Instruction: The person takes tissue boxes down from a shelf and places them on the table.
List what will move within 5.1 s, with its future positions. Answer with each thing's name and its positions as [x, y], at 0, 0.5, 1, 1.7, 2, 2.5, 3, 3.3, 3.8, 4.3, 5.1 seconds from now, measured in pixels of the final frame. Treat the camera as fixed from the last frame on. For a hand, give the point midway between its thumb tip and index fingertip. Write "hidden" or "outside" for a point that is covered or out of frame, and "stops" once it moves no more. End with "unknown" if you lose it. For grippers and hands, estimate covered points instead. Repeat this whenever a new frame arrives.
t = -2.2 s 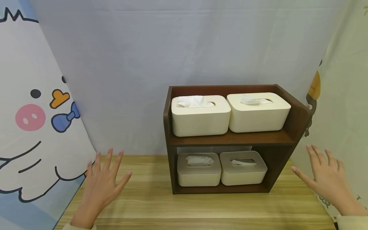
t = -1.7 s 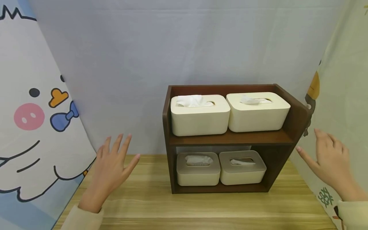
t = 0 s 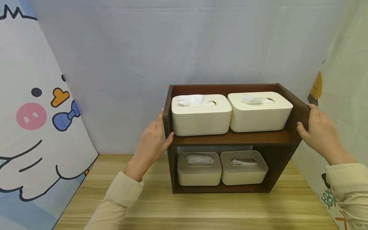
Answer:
brown wooden shelf: [232, 138] [232, 138] [231, 138] [222, 139] [217, 139] [210, 139] stops
cream tissue box: [201, 114] [201, 114] [201, 114] [192, 114] [187, 114] [180, 114] stops
cream tissue box: [260, 111] [260, 111] [260, 111] [251, 112] [246, 112] [239, 111] stops
left hand: [167, 121] [167, 120] [166, 120] [158, 121] [153, 121] [146, 121] [146, 121] [146, 121] [147, 112] [164, 100] [181, 105]
right hand: [296, 113] [296, 114] [295, 114] [286, 114] [280, 114] [271, 113] [270, 112] [270, 110] [267, 103] stops

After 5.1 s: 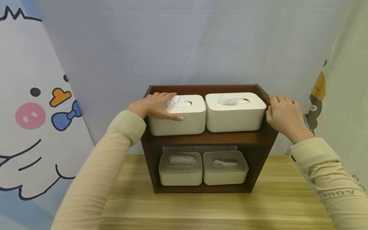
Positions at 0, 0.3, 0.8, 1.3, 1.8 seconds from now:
cream tissue box: [177, 114] [177, 114] [177, 115] [178, 111] [176, 101]
left hand: [177, 105] [178, 107] [179, 108] [179, 104] [178, 94]

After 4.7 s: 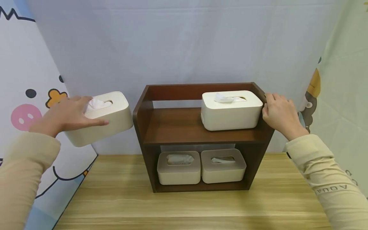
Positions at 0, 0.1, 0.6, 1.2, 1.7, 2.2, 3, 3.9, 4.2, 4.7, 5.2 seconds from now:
cream tissue box: [98, 119] [100, 123] [107, 144] [114, 169] [120, 179] [122, 182] [121, 181] [121, 174] stops
left hand: [103, 112] [105, 116] [111, 137] [120, 161] [126, 170] [128, 174] [120, 175] [114, 170] [113, 167] [115, 151] [118, 131]

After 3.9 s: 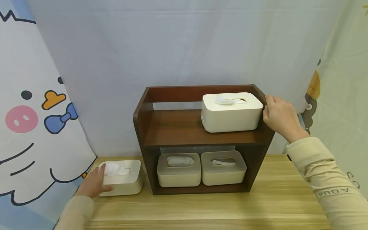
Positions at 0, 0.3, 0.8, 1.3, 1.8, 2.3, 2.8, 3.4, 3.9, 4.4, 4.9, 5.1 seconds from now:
left hand: [112, 173] [111, 170] [113, 154] [117, 133] [122, 110] [142, 94] [171, 100] [204, 104] [217, 103] [219, 105] [218, 108] [218, 109]

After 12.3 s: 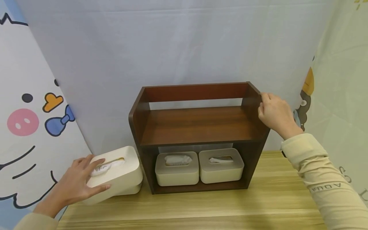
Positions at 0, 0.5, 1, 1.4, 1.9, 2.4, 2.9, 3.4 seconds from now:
cream tissue box: [111, 174] [117, 186] [120, 197] [119, 206] [117, 205] [115, 206] [113, 205] [111, 204]
left hand: [110, 170] [115, 181] [119, 191] [119, 199] [116, 200] [114, 201] [113, 201] [110, 200]

